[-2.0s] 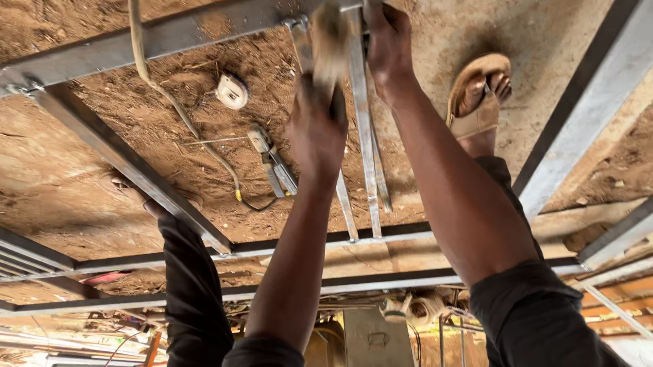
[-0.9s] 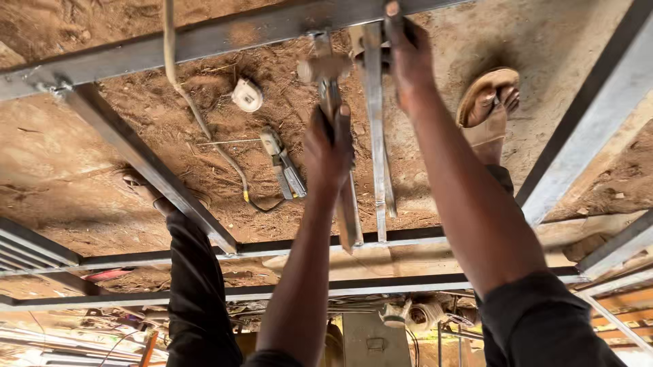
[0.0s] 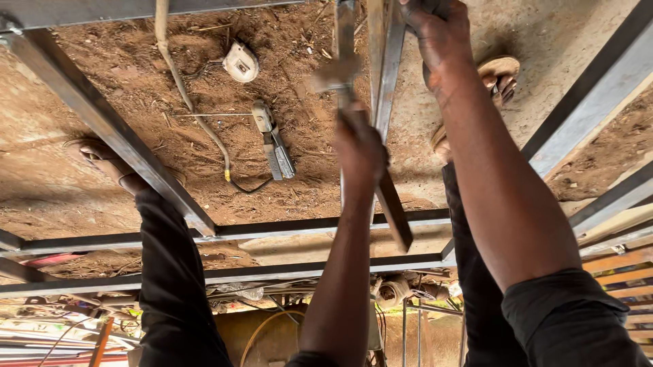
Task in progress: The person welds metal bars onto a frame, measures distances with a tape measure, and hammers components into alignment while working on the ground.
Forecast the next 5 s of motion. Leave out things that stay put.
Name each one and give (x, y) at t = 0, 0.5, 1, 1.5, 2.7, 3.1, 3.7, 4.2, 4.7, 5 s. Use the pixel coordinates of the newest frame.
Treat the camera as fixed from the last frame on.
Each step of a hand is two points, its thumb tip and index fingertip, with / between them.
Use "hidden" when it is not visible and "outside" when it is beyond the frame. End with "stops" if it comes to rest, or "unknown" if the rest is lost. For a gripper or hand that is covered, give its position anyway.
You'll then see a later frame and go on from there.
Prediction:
hammer with metal handle: (361, 138) (368, 147) (281, 74) stops
thin square steel bar: (386, 104) (388, 103) (384, 112) (387, 106) (386, 100) (382, 104) (398, 114) (404, 98) (393, 105) (385, 110)
left hand: (356, 104)/(363, 114) (366, 120)/(370, 125) (356, 111)/(328, 82) (412, 85)/(408, 93) (410, 90)/(409, 89) (405, 94)/(406, 76) outside outside/(390, 3) (393, 6)/(390, 8) (271, 80)/(228, 63)
right hand: (399, 3)/(406, 11) (403, 1)/(410, 8) (382, 4)/outside outside/(375, 13) outside/(391, 10) outside/(389, 4) outside outside outside/(395, 2) (395, 8)/(396, 1)

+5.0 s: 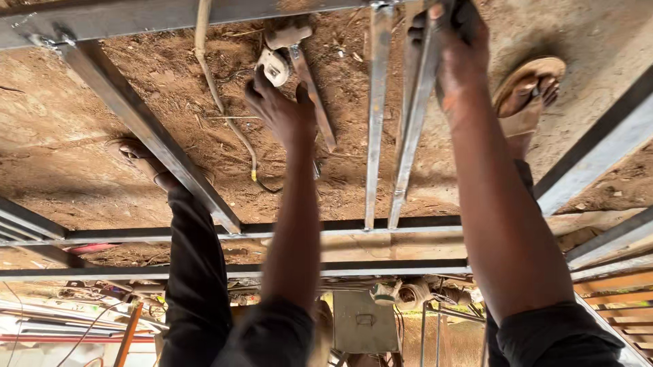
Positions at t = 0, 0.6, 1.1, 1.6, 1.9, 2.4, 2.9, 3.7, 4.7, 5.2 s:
hammer with metal handle: (306, 77) (306, 77) (306, 77) (306, 77) (306, 77) (306, 77) (306, 77) (306, 77) (292, 105) (404, 153)
white tape measure: (273, 67) (303, 100) (301, 72) (282, 44) (284, 45) (290, 50) (281, 61) (276, 73) stops
thin square steel bar: (416, 117) (416, 126) (416, 126) (413, 114) (414, 110) (415, 105) (416, 104) (415, 111) (419, 107) (421, 105)
left hand: (299, 84)/(257, 68) (304, 112)/(303, 71) (316, 59)/(316, 56) (303, 26)/(301, 15) (304, 29)/(298, 16) (308, 38)/(300, 24) (298, 47)/(286, 36) (309, 64)/(265, 78) (290, 97)/(290, 85) (403, 115)/(396, 115)
right hand: (432, 12)/(433, 3) (374, 81)/(378, 76) (421, 89)/(420, 94) (371, 83)/(440, 51) (369, 90)/(444, 56) (370, 89)/(431, 52) (379, 82)/(430, 52) (448, 11)/(445, 6) unknown

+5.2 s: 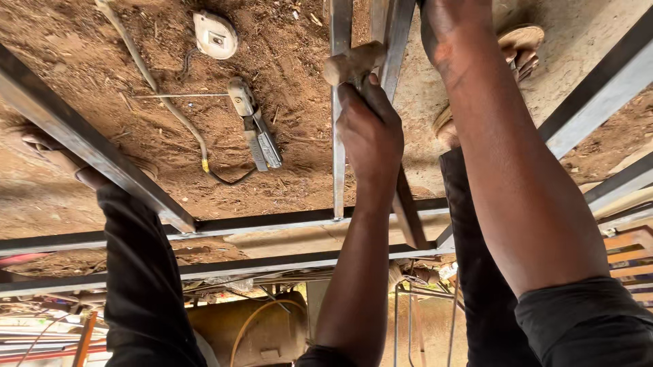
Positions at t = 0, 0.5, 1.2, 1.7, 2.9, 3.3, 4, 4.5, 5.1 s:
hammer with metal handle: (377, 131) (385, 145) (310, 119) (286, 72) (270, 58) stops
welding electrode holder with rod and cable: (254, 125) (254, 125) (254, 125) (254, 125) (254, 125) (254, 125) (341, 232) (472, 158) (449, 147)
thin square steel bar: (392, 76) (391, 74) (386, 90) (376, 101) hidden (383, 99) (379, 104) (395, 102) (395, 103)
left hand: (374, 83)/(365, 85) (369, 83)/(366, 88) (287, 67)/(284, 67) (270, 21)/(258, 21) outside (309, 115)/(276, 118) (322, 265)/(321, 225) (394, 48)/(382, 26) (392, 40)/(390, 33)
right hand: outside outside outside outside outside outside (319, 270)/(329, 213) (428, 161)/(501, 128) (421, 163)/(473, 132)

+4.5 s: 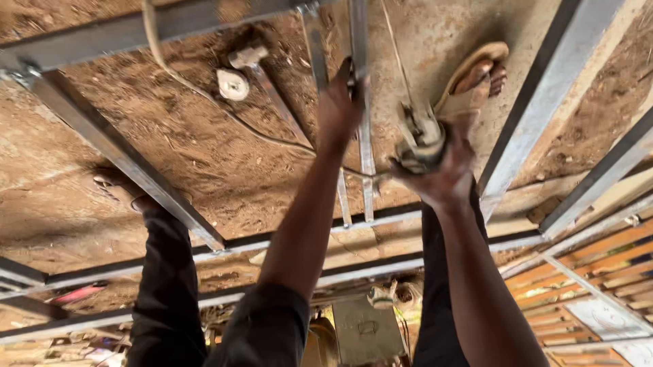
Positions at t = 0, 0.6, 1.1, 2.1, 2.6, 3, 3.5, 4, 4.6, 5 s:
welding electrode holder with rod and cable: (421, 143) (400, 136) (404, 139) (407, 135) (407, 140) (410, 136) (409, 140) (390, 140) (423, 126) (397, 137)
left hand: (359, 75)/(349, 62) (357, 70)/(357, 65) (355, 71)/(355, 67) (354, 70)/(356, 66) (352, 72)/(353, 66) (355, 70)/(357, 64) (355, 77)/(351, 77) (354, 72)/(352, 65) stops
right hand: (393, 151)/(436, 118) (385, 151)/(415, 122) (387, 150)/(417, 123) (387, 152)/(419, 124) (386, 152)/(425, 118) (383, 153)/(418, 118) (385, 155)/(420, 123) (369, 158)/(404, 129) (391, 150)/(424, 114) (377, 151)/(405, 128)

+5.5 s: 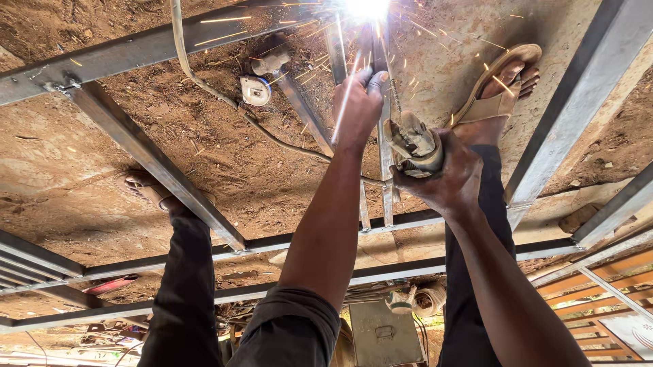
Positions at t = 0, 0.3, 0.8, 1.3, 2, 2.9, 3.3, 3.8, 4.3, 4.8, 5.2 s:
welding electrode holder with rod and cable: (413, 146) (414, 145) (417, 146) (417, 143) (427, 142) (421, 142) (479, 129) (493, 124) (418, 140) stops
left hand: (376, 80)/(375, 79) (378, 77)/(373, 75) (383, 71)/(381, 82) (383, 68)/(374, 71) (379, 74)/(381, 69) (380, 71)/(379, 69) (382, 73)/(379, 70) (380, 73)/(375, 65) (377, 72)/(375, 67) (382, 74)/(378, 75) (385, 77)/(370, 71)
right hand: (393, 162)/(425, 134) (395, 164)/(427, 134) (394, 162)/(427, 136) (392, 164)/(426, 133) (401, 160)/(442, 127) (409, 154)/(440, 132) (441, 150)/(459, 126) (450, 141)/(464, 124) (400, 159)/(435, 131) (394, 161)/(427, 132) (397, 162)/(424, 134)

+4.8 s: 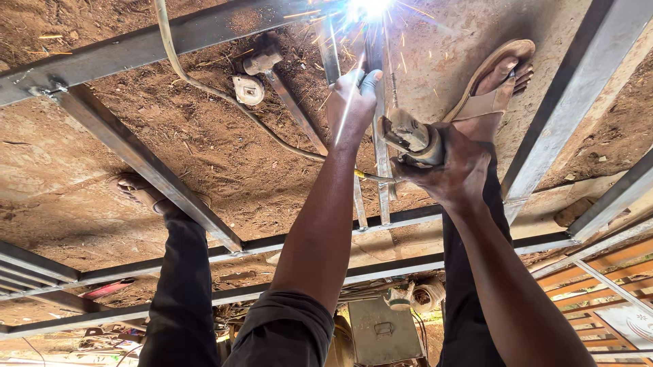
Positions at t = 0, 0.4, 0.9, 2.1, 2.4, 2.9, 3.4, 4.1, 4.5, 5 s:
welding electrode holder with rod and cable: (413, 141) (413, 141) (414, 140) (598, 176) outside outside outside (390, 213) (380, 219) (383, 224)
left hand: (375, 73)/(371, 74) (378, 75)/(363, 70) (376, 74)/(367, 77) (369, 103)/(355, 88) (432, 155)/(414, 144) (498, 176)/(487, 162) (415, 211)/(412, 202) (368, 140)/(360, 118) (389, 196)/(376, 174) (364, 182)/(365, 178)
right hand: (389, 161)/(421, 131) (392, 162)/(419, 133) (393, 160)/(428, 132) (541, 220)/(581, 168) outside outside outside/(424, 361) (401, 209)/(369, 217) (397, 212)/(370, 222) (399, 217)/(374, 226)

